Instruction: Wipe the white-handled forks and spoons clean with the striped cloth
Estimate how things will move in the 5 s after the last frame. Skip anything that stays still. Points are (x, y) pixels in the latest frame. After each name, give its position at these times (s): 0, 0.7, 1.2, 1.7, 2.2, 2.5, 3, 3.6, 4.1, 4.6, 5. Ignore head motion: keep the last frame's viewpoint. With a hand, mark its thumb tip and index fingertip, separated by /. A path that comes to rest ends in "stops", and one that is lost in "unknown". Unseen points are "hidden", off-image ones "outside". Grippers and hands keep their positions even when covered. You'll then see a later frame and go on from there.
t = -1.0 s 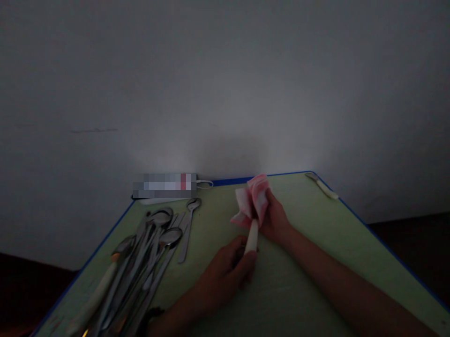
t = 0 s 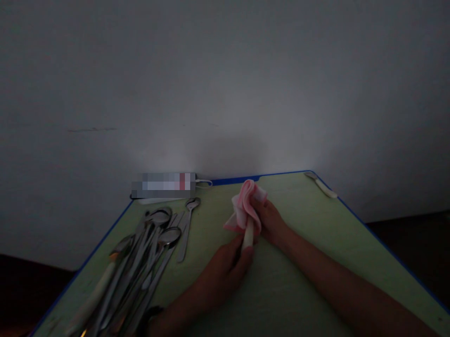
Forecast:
pink and white striped cloth: (245, 206) (237, 210) (252, 219) (265, 266) (273, 265) (281, 260) (269, 252) (277, 266) (279, 264) (264, 265) (265, 261)
white-handled fork: (250, 227) (248, 219) (248, 215) (249, 226) (251, 238) (252, 247) (246, 241) (247, 242) (248, 241) hidden hidden
left hand: (254, 248)/(257, 252) (248, 236)/(245, 267) (229, 227)/(233, 238) (237, 237)/(241, 266) (247, 248)/(251, 263) (239, 238)/(246, 255) (236, 234)/(244, 245) (237, 237)/(241, 253) (236, 233)/(238, 251) (240, 236)/(247, 246) (242, 237)/(247, 248)
right hand: (252, 198)/(246, 202) (244, 210)/(239, 212) (247, 210)/(251, 220) (249, 259)/(263, 261) (260, 259)/(259, 257) (268, 260)/(271, 249) (250, 233)/(255, 240) (244, 253)/(260, 249) (254, 252)/(264, 252) (241, 253)/(253, 257) (243, 251)/(254, 256)

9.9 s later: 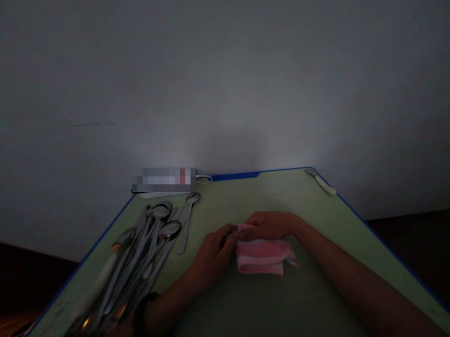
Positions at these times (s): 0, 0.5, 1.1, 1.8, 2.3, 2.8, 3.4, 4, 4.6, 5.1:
pink and white striped cloth: (263, 252) (263, 252) (263, 252) (263, 252) (263, 252) (263, 252) (277, 246) (269, 246) (259, 238) (249, 193)
white-handled fork: hidden hidden hidden hidden hidden hidden (248, 227) (241, 223) (222, 212) (225, 218)
left hand: (237, 233)/(243, 240) (237, 232)/(242, 242) (237, 233)/(243, 240) (238, 232)/(244, 239) (238, 232)/(243, 241) (238, 231)/(244, 240) (233, 221)/(235, 236) (225, 216)/(228, 228) (230, 219)/(232, 223) (227, 221)/(236, 230)
right hand: (240, 239)/(250, 247) (240, 237)/(250, 246) (239, 238)/(251, 246) (240, 238)/(250, 246) (240, 238)/(250, 246) (240, 238)/(250, 246) (258, 232)/(269, 236) (248, 229)/(263, 235) (243, 220)/(258, 230) (264, 181)/(247, 181)

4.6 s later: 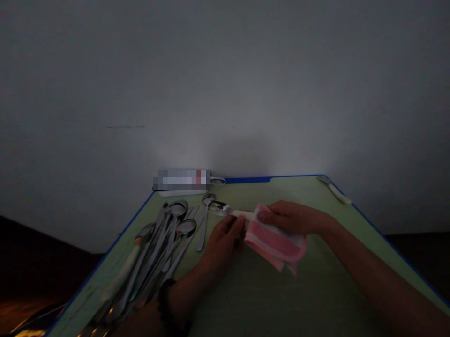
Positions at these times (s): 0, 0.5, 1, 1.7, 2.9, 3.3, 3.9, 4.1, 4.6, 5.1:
pink and white striped cloth: (275, 242) (263, 196) (264, 201) (255, 207) (265, 201) (253, 208) (254, 208) (259, 204) (266, 202) (256, 206)
white-handled fork: (238, 213) (242, 220) (251, 221) (255, 229) (264, 220) (255, 226) (257, 227) (261, 225) (262, 222) (257, 228)
left hand: (246, 220)/(247, 225) (244, 222)/(252, 232) (255, 234)/(258, 235) (262, 240)/(265, 246) (264, 242)/(258, 266) (261, 234)/(261, 251) (263, 239)/(256, 264) (263, 242)/(256, 267) (262, 238)/(256, 266) (260, 236)/(256, 260)
right hand: (260, 222)/(273, 233) (278, 186)/(262, 184) (280, 188)/(266, 191) (262, 199)/(255, 211) (269, 194)/(260, 198) (259, 204)/(249, 207) (264, 199)/(255, 207) (267, 196)/(259, 204) (268, 195)/(262, 197) (259, 202)/(257, 201)

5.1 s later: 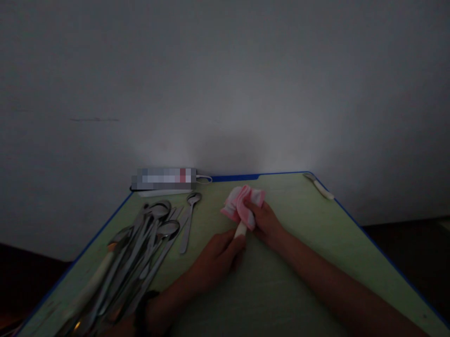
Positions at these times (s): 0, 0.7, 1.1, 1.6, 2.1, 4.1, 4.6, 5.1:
pink and white striped cloth: (243, 205) (253, 200) (243, 207) (247, 202) (242, 208) (243, 207) (250, 203) (245, 206)
left hand: (245, 235)/(241, 260) (250, 243)/(249, 258) (248, 238)/(249, 249) (249, 243)/(253, 250) (250, 245)/(253, 252) (248, 241)/(248, 256) (249, 243)/(248, 261) (246, 234)/(245, 250)
right hand: (245, 201)/(244, 199) (261, 190)/(248, 201) (246, 201)/(241, 203) (256, 192)/(244, 198) (246, 201)/(242, 205) (249, 201)/(244, 206) (256, 195)/(250, 208) (252, 197)/(245, 203)

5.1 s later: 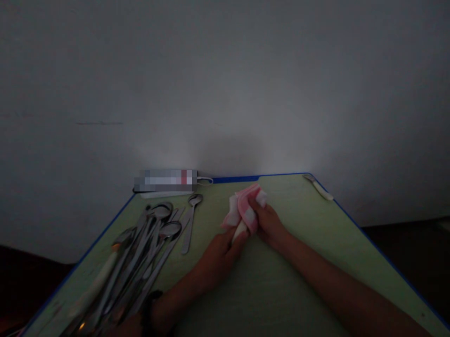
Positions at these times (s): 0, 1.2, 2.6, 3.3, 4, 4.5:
pink and white striped cloth: (245, 207) (249, 238) (267, 260) (269, 266) (270, 256) (259, 272)
white-handled fork: (241, 227) (237, 222) hidden (243, 239) (243, 230) hidden
left hand: (247, 234)/(246, 249) (232, 220)/(234, 235) (238, 228)/(236, 248) (235, 229)/(237, 249) (227, 220)/(230, 237) (230, 227)/(234, 245)
right hand: (252, 198)/(246, 203) (242, 233)/(247, 239) (255, 253)/(258, 252) (245, 247)/(259, 256) (247, 233)/(263, 246) (232, 239)/(246, 250)

